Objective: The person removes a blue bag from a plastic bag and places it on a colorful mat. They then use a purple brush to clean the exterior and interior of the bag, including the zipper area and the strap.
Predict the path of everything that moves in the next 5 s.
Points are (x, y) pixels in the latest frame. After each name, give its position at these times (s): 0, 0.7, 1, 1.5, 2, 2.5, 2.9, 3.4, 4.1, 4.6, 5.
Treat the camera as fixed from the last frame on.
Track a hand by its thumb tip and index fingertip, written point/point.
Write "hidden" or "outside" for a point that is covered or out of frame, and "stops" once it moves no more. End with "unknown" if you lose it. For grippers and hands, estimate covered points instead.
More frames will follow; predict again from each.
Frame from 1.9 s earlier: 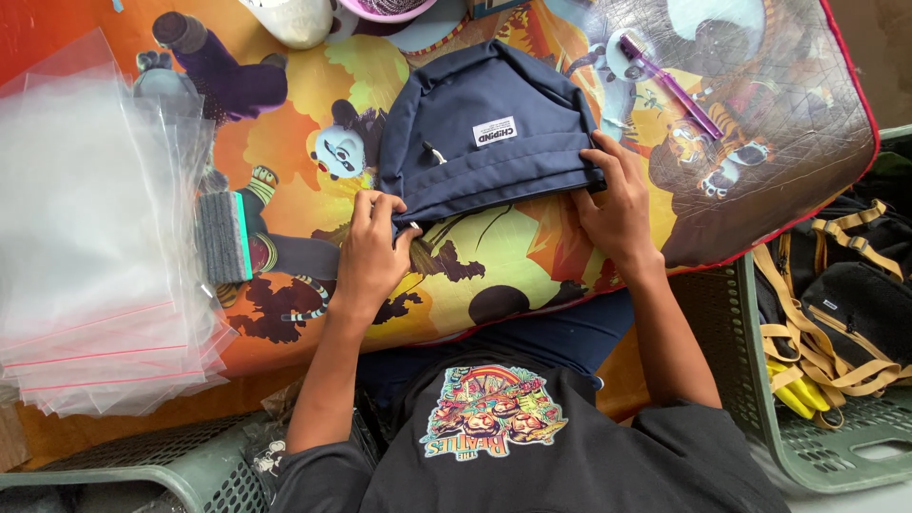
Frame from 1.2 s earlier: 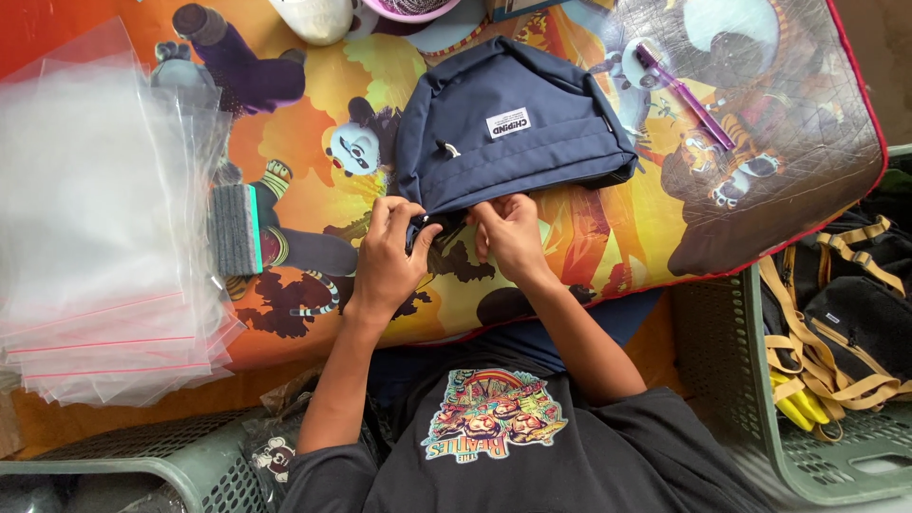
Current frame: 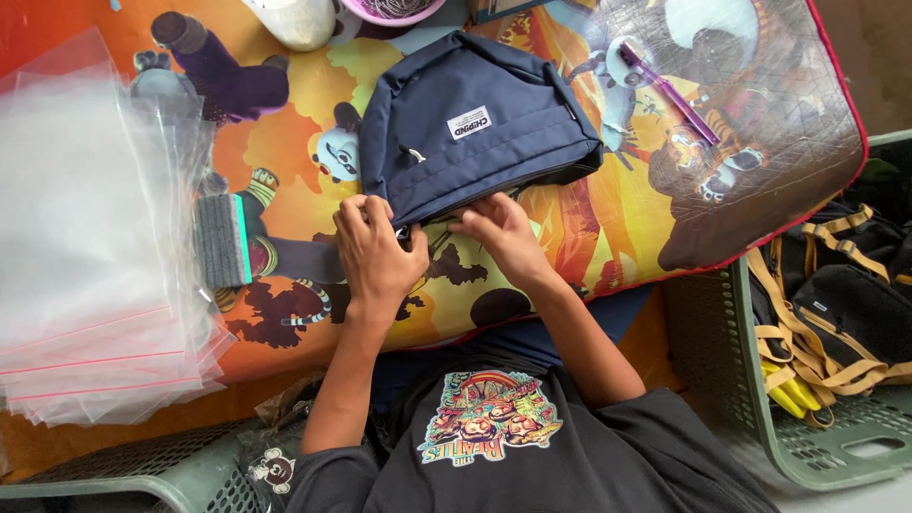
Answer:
navy blue bag: (473, 125) (473, 126) (471, 132) (470, 130) (476, 160) (473, 155) (467, 155) (451, 176) (455, 182) (469, 188) (471, 193)
left hand: (414, 228)/(387, 223) (410, 216)/(397, 215) (378, 199)/(381, 212) (385, 208)/(385, 210) (379, 218)/(383, 226) (468, 222)/(453, 174) (476, 212)/(468, 155) (505, 210)/(467, 174) (505, 219)/(476, 178) (511, 234)/(489, 185) (511, 239)/(495, 190)
right hand: (467, 220)/(466, 190) (540, 167)/(568, 142) (568, 157)/(570, 147) (563, 141)/(561, 138) (571, 225)/(560, 207) (507, 212)/(522, 160) (483, 222)/(482, 152) (518, 177)/(539, 168) (522, 133)/(531, 141) (511, 123)/(528, 107) (516, 116)/(513, 124)

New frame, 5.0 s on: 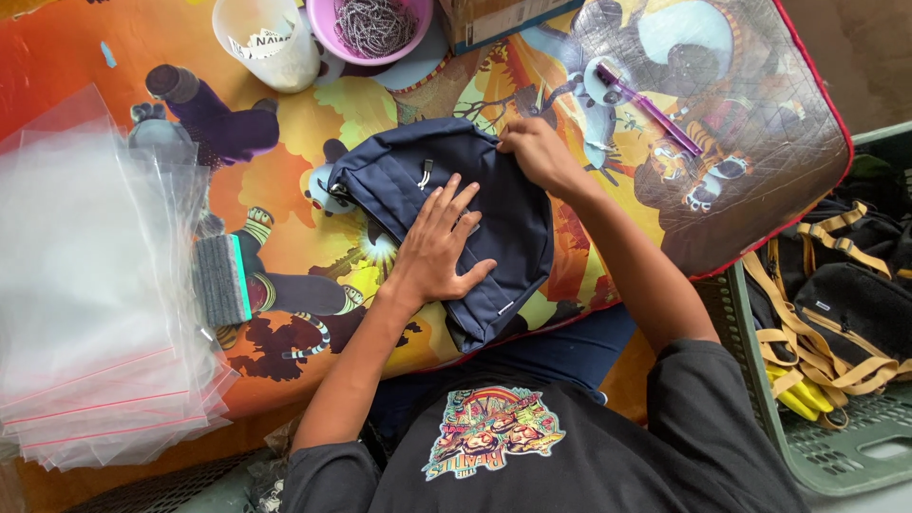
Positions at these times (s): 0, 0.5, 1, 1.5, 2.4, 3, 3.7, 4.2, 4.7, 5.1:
purple toothbrush: (650, 110) (650, 110) (650, 110) (650, 110) (650, 110) (650, 110) (648, 106) (461, 185) (526, 340) (530, 341)
left hand: (501, 263)/(481, 216) (495, 263)/(484, 221) (495, 265)/(484, 222) (497, 268)/(481, 210) (492, 270)/(475, 201) (490, 270)/(475, 202) (493, 269)/(476, 208) (401, 223)/(387, 215) stops
right hand: (499, 142)/(498, 149) (470, 121)/(485, 136) (442, 120)/(468, 128) (464, 111)/(489, 100) (517, 270)/(487, 210) (563, 156)/(602, 104) (658, 130)/(680, 115) (490, 196)/(485, 190) (550, 318)/(541, 324) (556, 330)/(551, 331)

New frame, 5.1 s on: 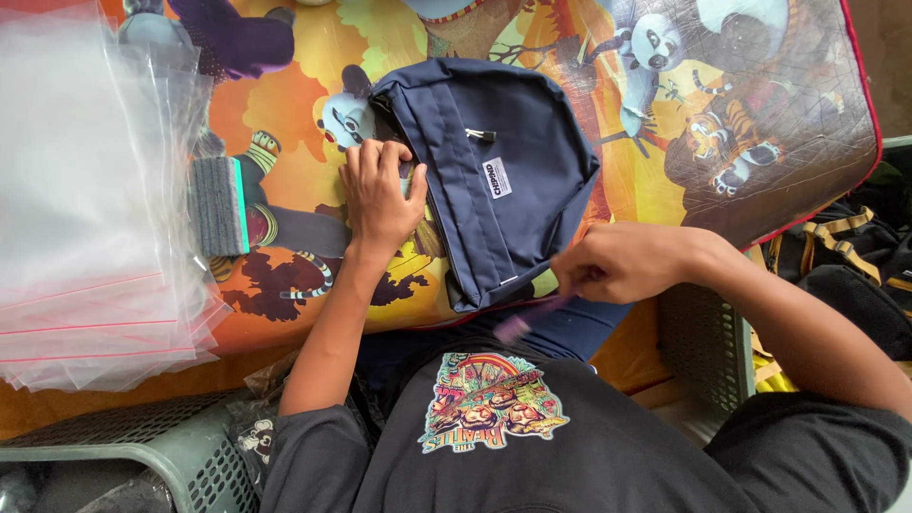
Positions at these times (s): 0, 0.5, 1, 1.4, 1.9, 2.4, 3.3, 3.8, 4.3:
purple toothbrush: (547, 306) (518, 230) (485, 68) (524, 119) (496, 125) (567, 254) (543, 44) (553, 109) (622, 236)
left hand: (423, 168)/(405, 163) (440, 188)/(430, 165) (436, 190)/(425, 172) (483, 160)/(452, 163) (447, 147)/(439, 154) (452, 146)/(445, 153) (487, 166)/(467, 130) (489, 167)/(470, 128) (489, 169)/(474, 128)
right hand: (577, 297)/(569, 298) (548, 223)/(542, 224) (520, 61)/(503, 69) (558, 125)/(550, 122) (509, 141)/(505, 127) (599, 259)/(599, 253) (567, 55)/(568, 63) (586, 119)/(569, 117) (670, 240)/(664, 244)

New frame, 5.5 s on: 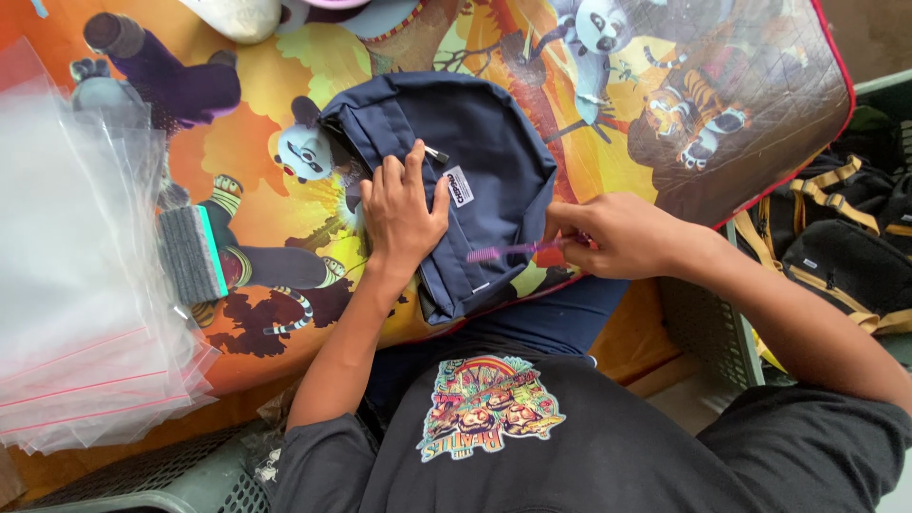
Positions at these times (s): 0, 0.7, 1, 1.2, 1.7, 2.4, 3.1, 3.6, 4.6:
navy blue bag: (452, 187) (449, 191) (453, 154) (455, 149) (453, 146) (447, 144) (450, 144) stops
purple toothbrush: (527, 248) (498, 243) (527, 183) (513, 205) (521, 202) (512, 217) (552, 134) (476, 209) (466, 201)
left hand: (447, 180)/(421, 144) (413, 201)/(407, 163) (405, 215)/(406, 187) (416, 211)/(417, 183) (428, 217)/(428, 182) (478, 232)/(478, 214) (406, 252)/(401, 213) (445, 248)/(438, 249) (457, 241)/(453, 244)
right hand: (563, 249)/(557, 240) (519, 278)/(524, 241) (551, 205)/(563, 189) (529, 224)/(541, 213) (535, 232)/(548, 209) (516, 261)/(531, 239) (549, 176)/(568, 170) (453, 265)/(484, 257) (465, 272)/(484, 252)

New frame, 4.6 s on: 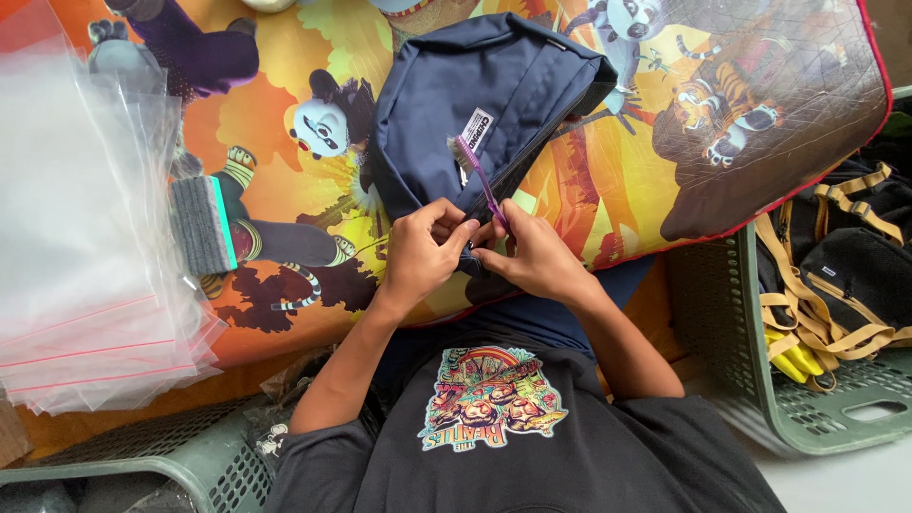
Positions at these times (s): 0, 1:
left hand: (473, 224)/(469, 226) (491, 243)/(477, 230)

